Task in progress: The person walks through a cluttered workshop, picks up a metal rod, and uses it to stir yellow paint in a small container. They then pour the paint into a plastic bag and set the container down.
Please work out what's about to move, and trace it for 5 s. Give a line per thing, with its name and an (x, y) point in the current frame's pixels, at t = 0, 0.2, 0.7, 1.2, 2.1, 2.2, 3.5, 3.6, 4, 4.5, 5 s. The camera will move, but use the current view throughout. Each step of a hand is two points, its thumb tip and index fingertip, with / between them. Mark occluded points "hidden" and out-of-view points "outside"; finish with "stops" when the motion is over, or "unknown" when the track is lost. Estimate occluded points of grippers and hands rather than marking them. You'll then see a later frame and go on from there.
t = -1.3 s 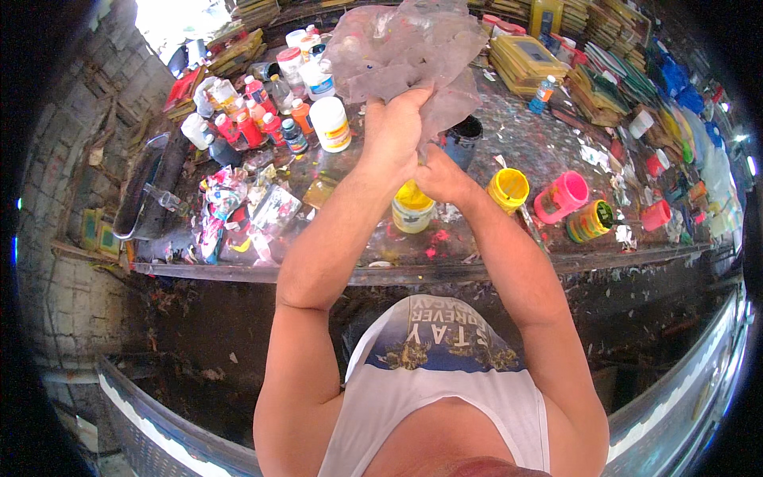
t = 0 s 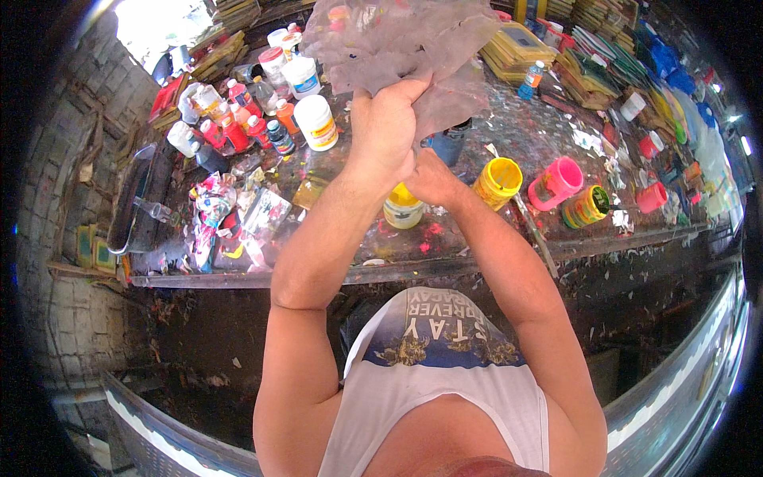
sheer grey mesh straining cloth: (403, 54) (402, 52) (396, 48) (395, 49) (384, 49) (387, 49) (521, 81) (516, 84) (517, 93) (521, 103) (512, 115)
left hand: (422, 69)/(416, 50) (416, 68)/(408, 49) (410, 57)/(407, 41) (406, 55)/(403, 42) (389, 27)/(394, 21) (387, 27)/(391, 24) (537, 99)/(523, 82) (535, 107)/(524, 92) (534, 116)/(523, 96) (526, 117)/(527, 109) (517, 134)/(512, 111)
right hand: (387, 162)/(393, 158) (388, 163)/(396, 160) (390, 166)/(391, 168) (392, 172)/(384, 162) (399, 205)/(389, 183) (401, 210)/(393, 185) (522, 234)/(524, 220) (526, 232)/(530, 218) (505, 203)/(546, 170) (493, 169)/(506, 147) (498, 182)/(511, 159)

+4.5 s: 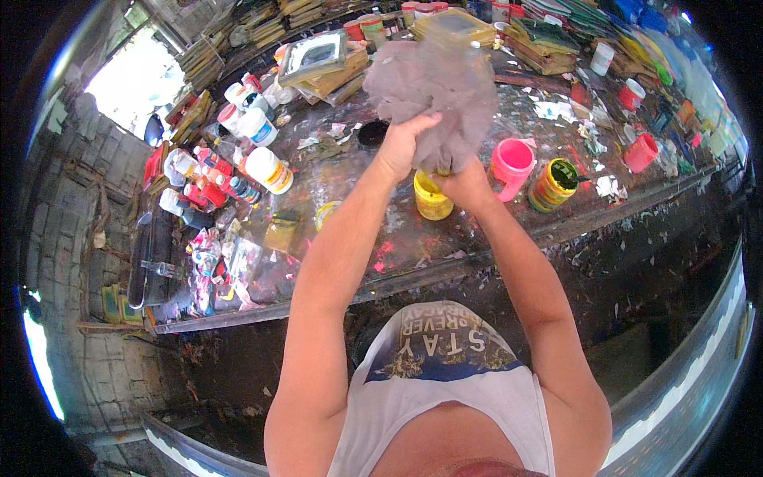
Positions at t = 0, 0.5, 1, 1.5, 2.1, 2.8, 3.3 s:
sheer grey mesh straining cloth: (434, 98) (432, 114) (431, 148) (412, 161) (397, 170) (427, 180) (434, 199)
translucent jar of yellow paint: (325, 215) (325, 215) (325, 215) (325, 215) (348, 219) (308, 213) (308, 213)
left hand: (433, 114)/(441, 103) (430, 134)/(423, 111) (403, 183)/(408, 164) (330, 217)/(305, 186) (363, 237)/(305, 207) (317, 230)/(261, 210) (447, 206)/(422, 139)
right hand: (428, 175)/(438, 148) (442, 185)/(453, 157) (546, 193)/(573, 176) (442, 215)/(443, 173) (470, 149)/(448, 129) (486, 254)/(485, 236) (437, 220)/(468, 163)

